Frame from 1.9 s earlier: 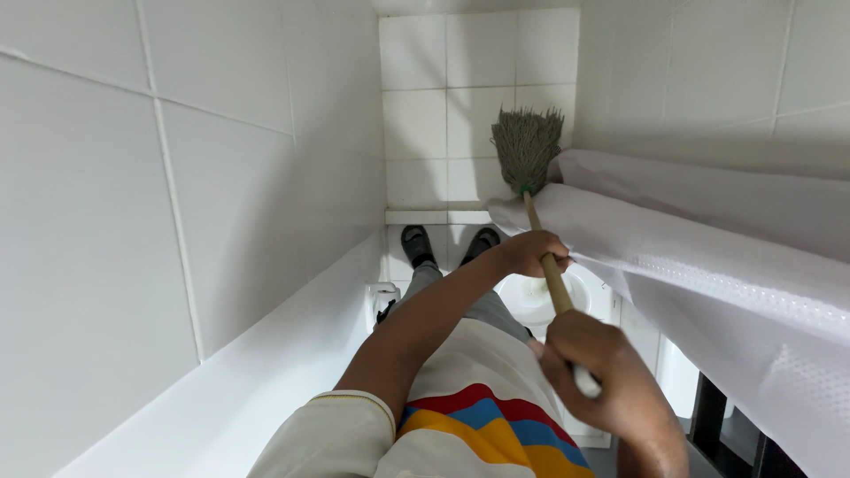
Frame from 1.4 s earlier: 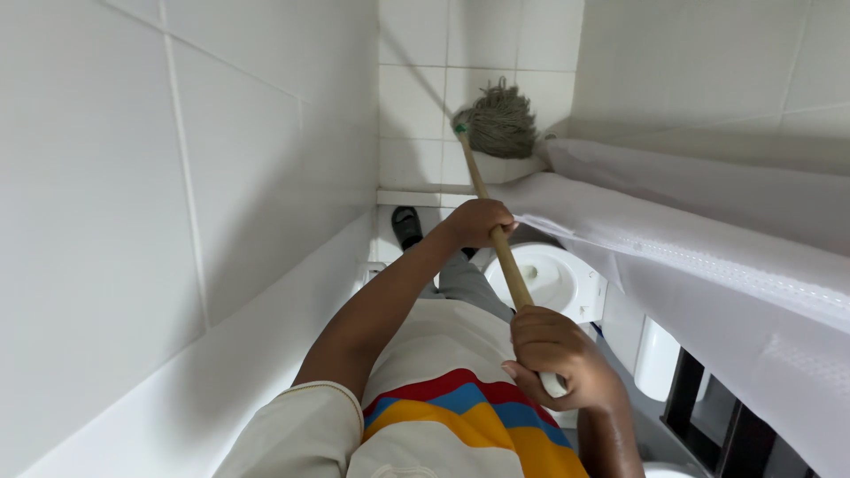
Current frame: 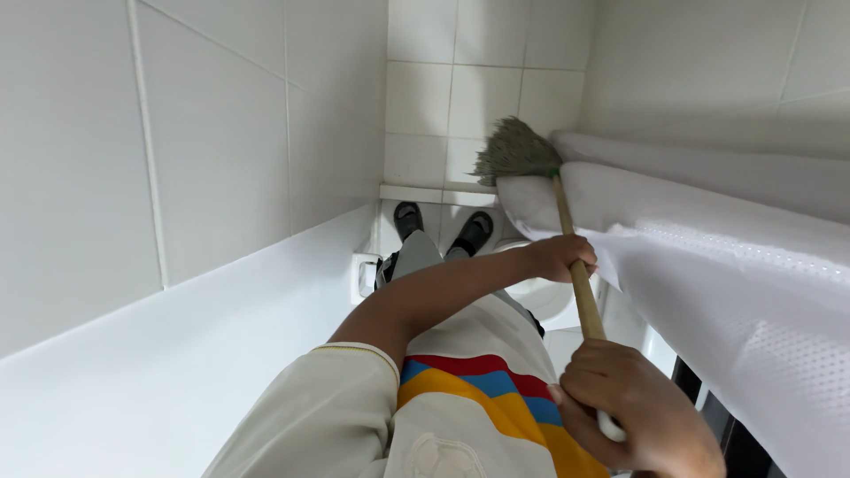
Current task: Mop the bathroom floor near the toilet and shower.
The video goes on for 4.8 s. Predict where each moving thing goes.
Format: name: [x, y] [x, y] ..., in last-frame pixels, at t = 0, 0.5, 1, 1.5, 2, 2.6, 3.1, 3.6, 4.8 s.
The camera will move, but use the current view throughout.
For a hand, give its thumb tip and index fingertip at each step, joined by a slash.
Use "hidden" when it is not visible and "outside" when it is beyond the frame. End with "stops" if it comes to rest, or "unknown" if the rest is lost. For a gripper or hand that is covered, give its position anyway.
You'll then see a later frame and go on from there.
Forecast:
wooden-handled string mop: [567, 226] [551, 226] [495, 196] [436, 169] [470, 209] [464, 176] [429, 107] [476, 150] [440, 135]
left hand: [593, 275]/[577, 273] [558, 275]/[558, 274] [524, 247]/[522, 242] [469, 215]/[467, 211] [512, 274]/[496, 273] [482, 225]/[478, 223] [444, 154]/[442, 127] [518, 200]/[506, 197] [452, 184]/[452, 179]
right hand: [556, 398]/[592, 413] [521, 387]/[554, 396] [512, 367]/[537, 377] [476, 335]/[503, 350] [522, 407]/[543, 430] [490, 335]/[492, 353] [406, 201]/[418, 208] [516, 250]/[528, 279] [450, 256]/[456, 273]

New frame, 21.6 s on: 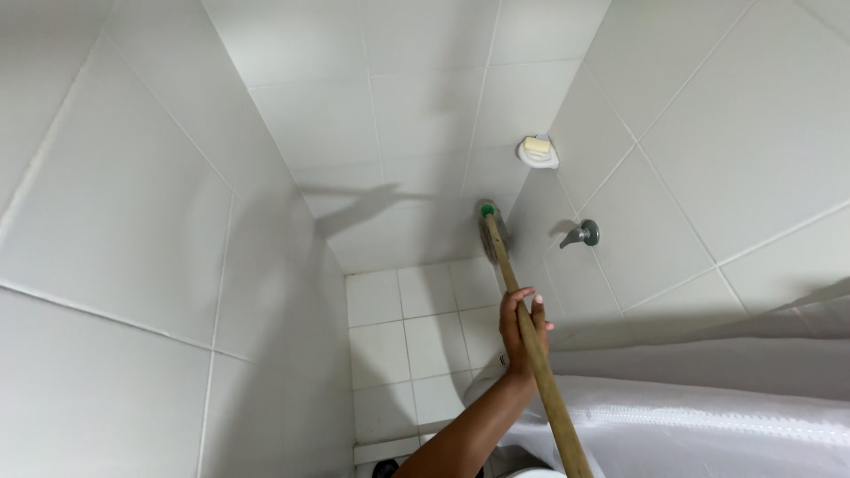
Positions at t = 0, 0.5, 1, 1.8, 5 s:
wooden-handled string mop: [514, 289] [406, 292] [403, 287] [498, 261] [562, 334]
left hand: [539, 296]/[532, 290] [419, 293]/[425, 289] [408, 260]/[404, 254] [506, 248]/[502, 236] [551, 306]/[549, 301]

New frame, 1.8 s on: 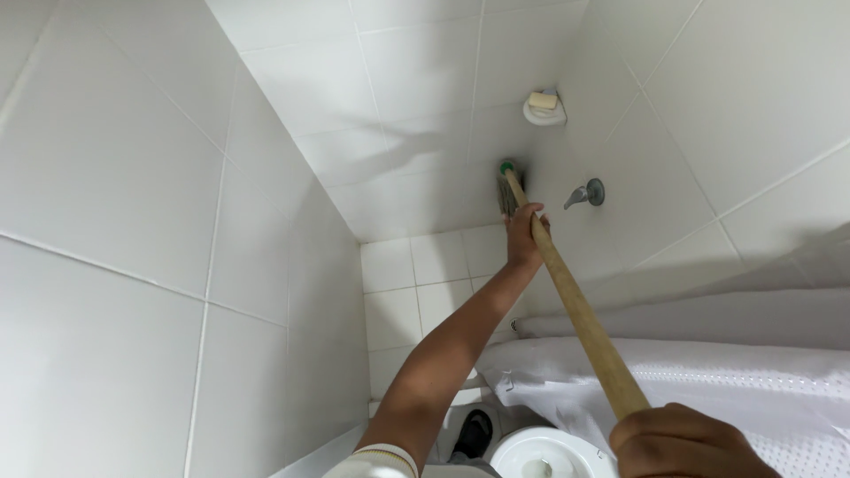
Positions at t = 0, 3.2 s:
wooden-handled string mop: [538, 230] [606, 302]
left hand: [543, 221]/[539, 209] [591, 280]/[589, 275]

